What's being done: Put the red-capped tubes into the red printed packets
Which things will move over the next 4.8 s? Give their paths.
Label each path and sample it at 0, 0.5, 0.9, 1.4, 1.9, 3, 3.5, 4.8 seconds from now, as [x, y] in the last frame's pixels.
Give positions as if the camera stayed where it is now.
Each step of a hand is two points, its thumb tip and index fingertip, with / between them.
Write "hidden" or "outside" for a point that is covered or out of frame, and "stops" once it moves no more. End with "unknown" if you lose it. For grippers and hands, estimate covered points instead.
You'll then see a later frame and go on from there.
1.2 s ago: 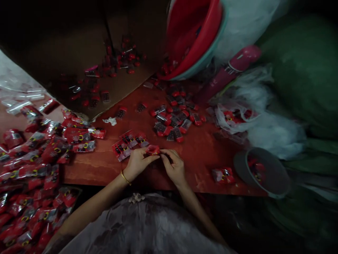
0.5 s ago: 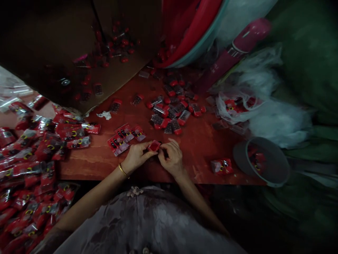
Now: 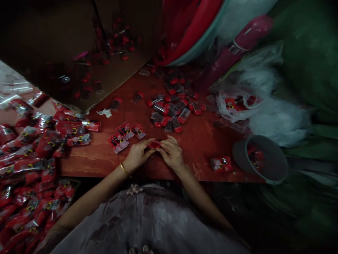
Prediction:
filled red printed packet: [154, 145] [156, 146] [152, 145] [90, 147] hidden hidden hidden hidden
left hand: [155, 149]/[156, 141] [151, 149]/[151, 133] [153, 153]/[155, 142] [92, 153]/[94, 146] [96, 136]/[94, 128] [134, 127]/[134, 124] [136, 131]/[137, 129] [136, 129]/[137, 129]
right hand: [157, 148]/[154, 146] [152, 152]/[151, 141] [151, 149]/[150, 148] [151, 149]/[148, 143] [161, 130]/[162, 122] [143, 128]/[140, 132] [141, 131]/[139, 138] [158, 149]/[153, 149]

